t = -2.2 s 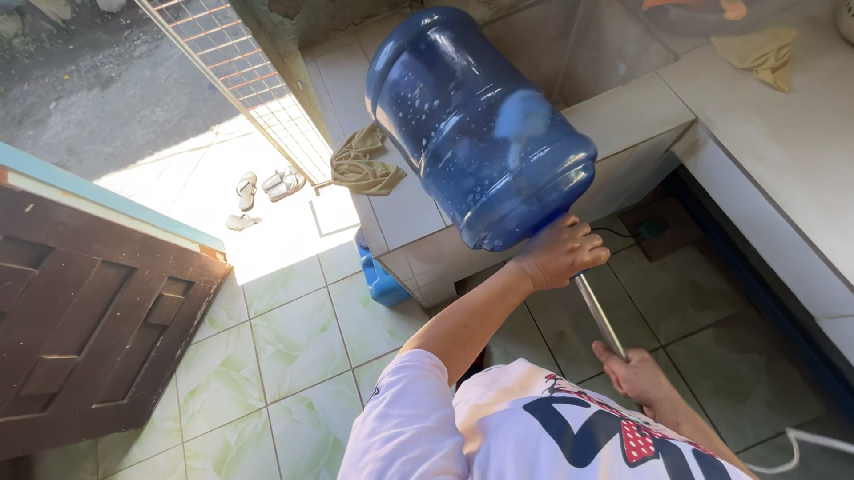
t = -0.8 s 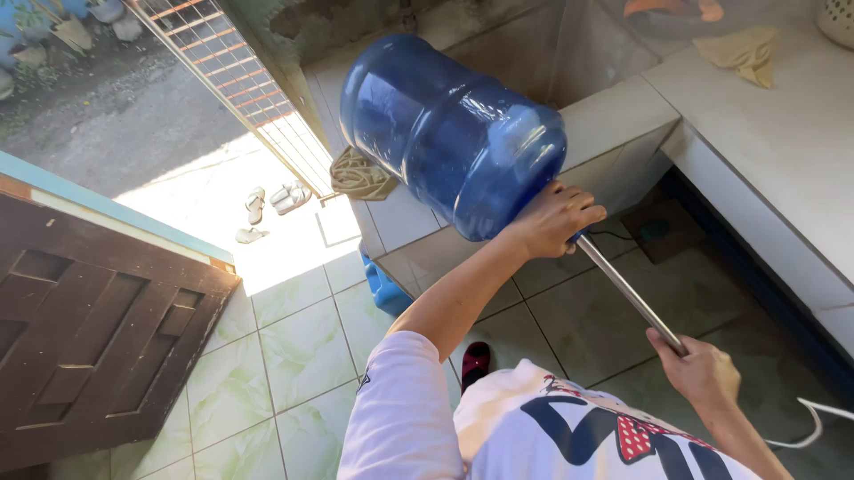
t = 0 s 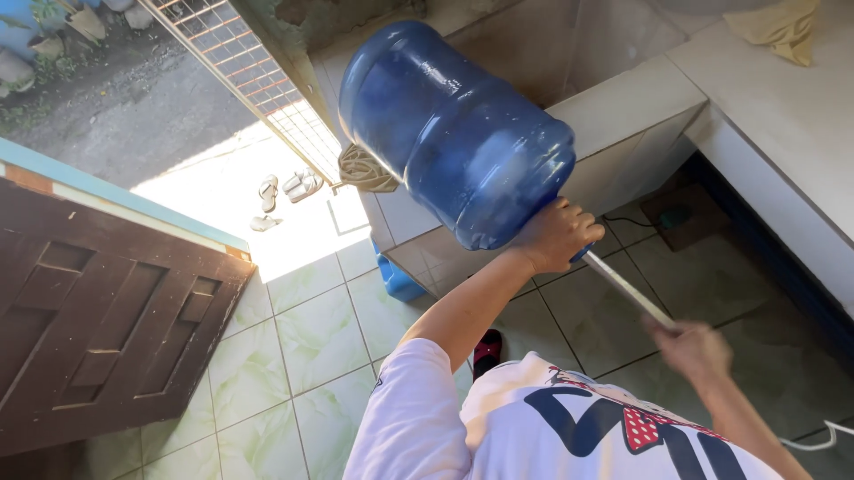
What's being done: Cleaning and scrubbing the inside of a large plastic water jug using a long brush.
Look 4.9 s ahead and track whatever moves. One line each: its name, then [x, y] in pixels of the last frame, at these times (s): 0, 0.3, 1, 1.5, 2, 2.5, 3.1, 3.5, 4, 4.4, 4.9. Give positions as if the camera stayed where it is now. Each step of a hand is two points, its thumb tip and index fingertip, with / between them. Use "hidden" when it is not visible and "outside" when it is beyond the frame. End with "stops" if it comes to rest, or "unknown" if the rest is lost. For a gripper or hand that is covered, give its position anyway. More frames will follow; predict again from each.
large blue plastic water jug: [456, 136] [463, 128] [466, 130] [469, 129] [489, 134] [482, 122] [481, 122] [476, 112] [477, 114] [484, 124] [494, 130]
long metal-handled bottle brush: [607, 272] [619, 268] [599, 254] [602, 254] [656, 258] [645, 260] [687, 257] [612, 270] [619, 254] [637, 246] [701, 233]
left hand: [568, 254]/[589, 240] [570, 250]/[592, 240] [579, 246]/[599, 230] [581, 252]/[614, 225] [597, 254]/[618, 236] [588, 240]/[607, 221] [585, 236]/[605, 207] [571, 222]/[590, 207] [595, 211]/[604, 190] [590, 208]/[609, 190] [611, 212]/[621, 191]
right hand: [650, 322]/[665, 343] [664, 300]/[682, 321] [625, 283]/[642, 301] [619, 294]/[635, 315] [715, 287]/[729, 302] [703, 310]/[720, 334] [811, 325]/[810, 333] [650, 355]/[663, 385] [666, 337]/[685, 367] [699, 322]/[718, 337] [808, 269]/[829, 299]

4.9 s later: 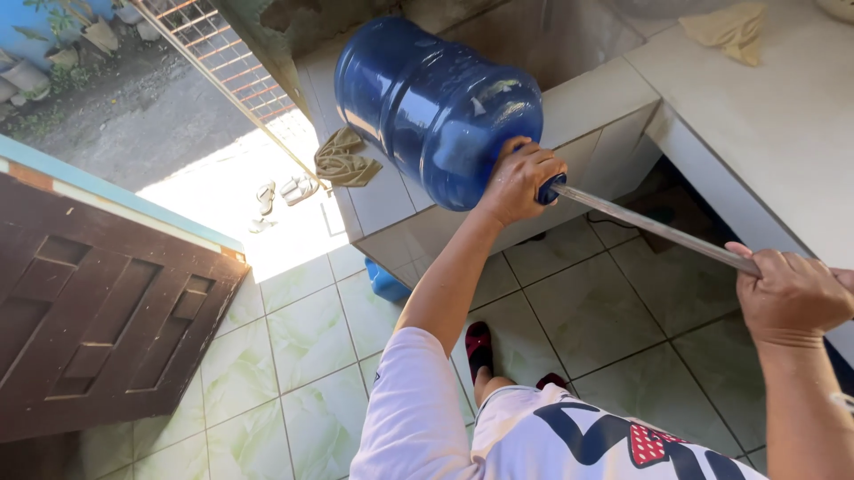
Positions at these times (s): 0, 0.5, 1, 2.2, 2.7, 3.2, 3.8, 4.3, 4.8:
large blue plastic water jug: [438, 113] [442, 125] [444, 123] [451, 131] [458, 124] [452, 123] [459, 128] [450, 129] [451, 128]
long metal-handled bottle brush: [647, 224] [597, 249] [601, 255] [588, 256] [604, 267] [584, 273] [603, 266] [603, 262] [611, 257]
left hand: [553, 198]/[560, 176] [563, 211]/[569, 190] [560, 208]/[577, 190] [559, 247]/[571, 233] [562, 245]/[577, 235] [554, 241]/[574, 226] [570, 242]/[588, 226] [563, 236]/[593, 212] [560, 240]/[576, 226]
right hand: [745, 259]/[766, 289] [648, 326]/[672, 351] [646, 329]/[666, 355] [628, 286]/[641, 301] [651, 308]/[668, 323] [619, 351]/[633, 376] [652, 335]/[671, 355] [645, 335]/[662, 358] [660, 296]/[680, 317]

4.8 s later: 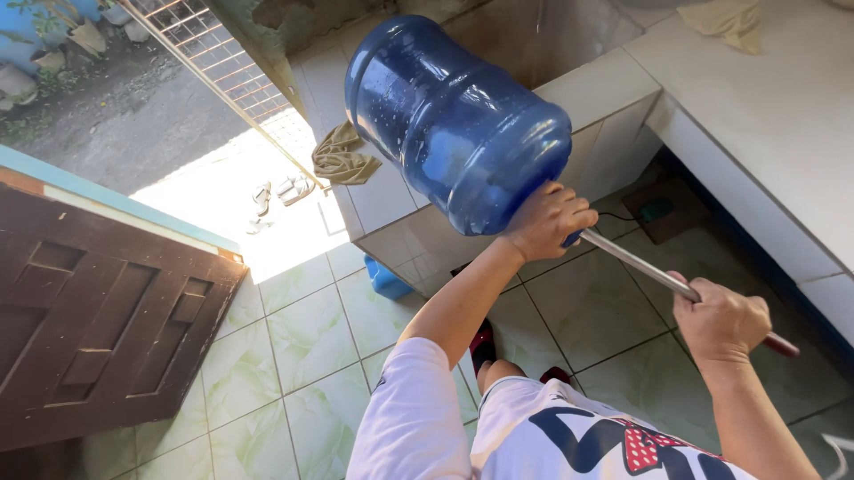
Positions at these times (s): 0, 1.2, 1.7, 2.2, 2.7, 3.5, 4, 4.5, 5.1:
large blue plastic water jug: [458, 125] [472, 115] [479, 120] [462, 114] [464, 102] [498, 78] [511, 106] [524, 93] [515, 92]
long metal-handled bottle brush: [618, 252] [594, 263] [574, 274] [533, 281] [501, 182] [500, 173] [509, 188] [515, 181] [511, 275]
left hand: [570, 237]/[587, 223] [572, 261]/[605, 236] [559, 263]/[576, 256] [527, 261]/[536, 253] [508, 267]/[516, 253] [513, 228]/[513, 219] [543, 235]/[530, 221] [530, 230]/[524, 227] [525, 216]/[525, 217]
right hand: [669, 290]/[689, 311] [620, 320]/[629, 313] [576, 303]/[585, 303] [527, 310]/[542, 313] [509, 304]/[522, 317] [498, 284]/[508, 283] [501, 292]/[516, 304] [480, 290]/[495, 299] [475, 334]/[491, 348]

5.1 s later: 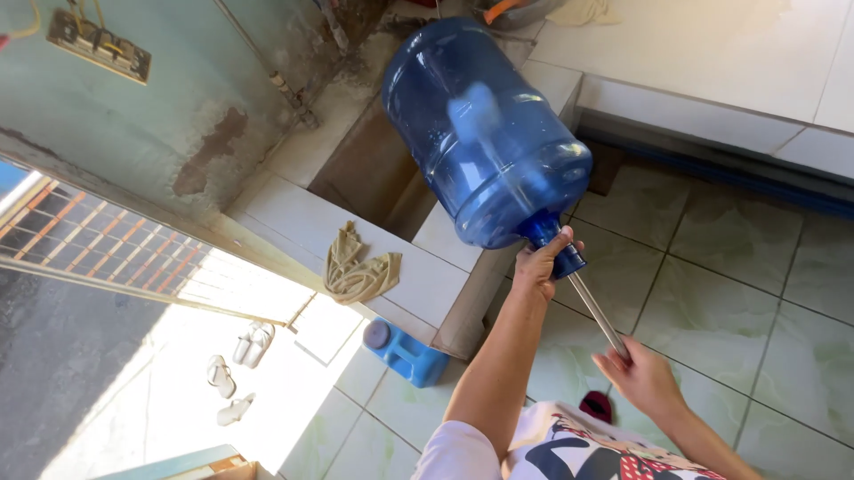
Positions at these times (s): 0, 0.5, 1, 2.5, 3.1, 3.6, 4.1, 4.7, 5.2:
large blue plastic water jug: [486, 133] [474, 146] [468, 149] [487, 128] [503, 118] [485, 131] [475, 136] [469, 138] [460, 144]
long metal-handled bottle brush: [578, 284] [575, 286] [584, 284] [576, 288] [590, 303] [586, 308] [588, 296] [580, 295] [592, 292]
left hand: [567, 227]/[557, 229] [565, 224]/[560, 229] [572, 228]/[563, 230] [572, 224]/[566, 230] [563, 221]/[556, 226] [569, 222]/[564, 230] [556, 222]/[549, 225] [561, 216]/[557, 223] [559, 210]/[550, 215]
right hand: [592, 356]/[613, 359] [595, 352]/[624, 360] [600, 347]/[627, 349] [587, 362]/[610, 368] [624, 386]/[634, 395] [615, 389]/[626, 392] [622, 379]/[634, 383] [612, 368]/[628, 376] [630, 372]/[647, 387]

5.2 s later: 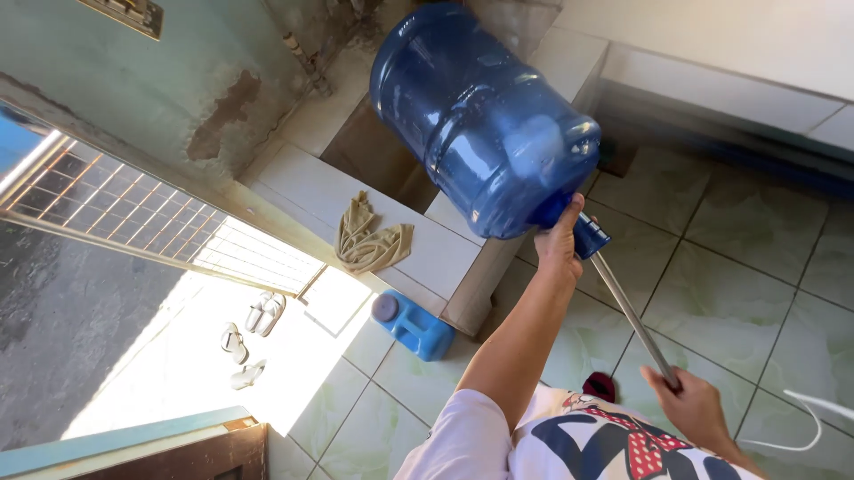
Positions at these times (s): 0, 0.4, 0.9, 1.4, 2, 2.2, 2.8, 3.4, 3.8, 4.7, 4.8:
large blue plastic water jug: [483, 121] [498, 115] [480, 110] [467, 109] [460, 114] [449, 119] [466, 118] [470, 118] [480, 119] [476, 131] [475, 136]
long metal-handled bottle brush: [610, 279] [598, 273] [588, 266] [588, 273] [586, 267] [563, 244] [575, 252] [584, 267] [580, 254] [582, 262] [577, 266]
left hand: [581, 193]/[572, 198] [578, 196]/[575, 205] [569, 195]/[567, 199] [558, 186]/[555, 193] [549, 188]/[550, 192] [544, 186]/[547, 191] [556, 191]/[555, 200] [562, 197]/[562, 206] [555, 191]/[558, 199] [564, 201]/[564, 209] [553, 200]/[561, 214]
right hand: [643, 361]/[660, 376] [627, 357]/[649, 366] [626, 351]/[644, 357] [623, 354]/[645, 364] [622, 351]/[638, 360] [589, 313]/[613, 319] [607, 331]/[625, 332] [628, 355]/[654, 368] [610, 335]/[633, 341] [594, 313]/[616, 326] [609, 341]/[631, 351]

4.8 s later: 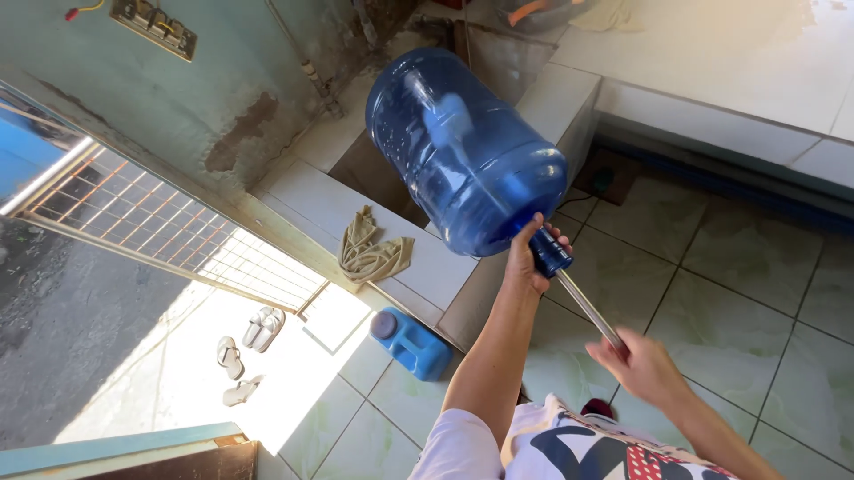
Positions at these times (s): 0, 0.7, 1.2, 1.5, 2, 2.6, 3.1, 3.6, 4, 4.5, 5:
large blue plastic water jug: [466, 152] [476, 138] [461, 156] [480, 143] [470, 149] [478, 146] [477, 154] [461, 158] [459, 157] [464, 145] [468, 147]
long metal-handled bottle brush: [563, 277] [597, 301] [582, 306] [526, 215] [519, 222] [519, 214] [527, 217] [519, 227] [575, 291] [613, 273] [605, 260]
left hand: [539, 213]/[547, 227] [557, 214]/[548, 223] [545, 218]/[547, 228] [557, 223]/[558, 231] [548, 225]/[552, 234] [549, 229]/[558, 239] [562, 229]/[562, 230] [555, 232]/[554, 236] [554, 229]/[555, 234] [562, 200]/[558, 207] [572, 198]/[564, 204]
right hand: [593, 351]/[614, 362] [629, 386]/[642, 395] [627, 387]/[644, 400] [567, 317]/[587, 328] [570, 324]/[596, 337] [559, 314]/[577, 326] [582, 321]/[600, 324] [582, 339]/[599, 343] [604, 363]/[618, 370] [666, 344]/[690, 361] [649, 303]/[678, 319]

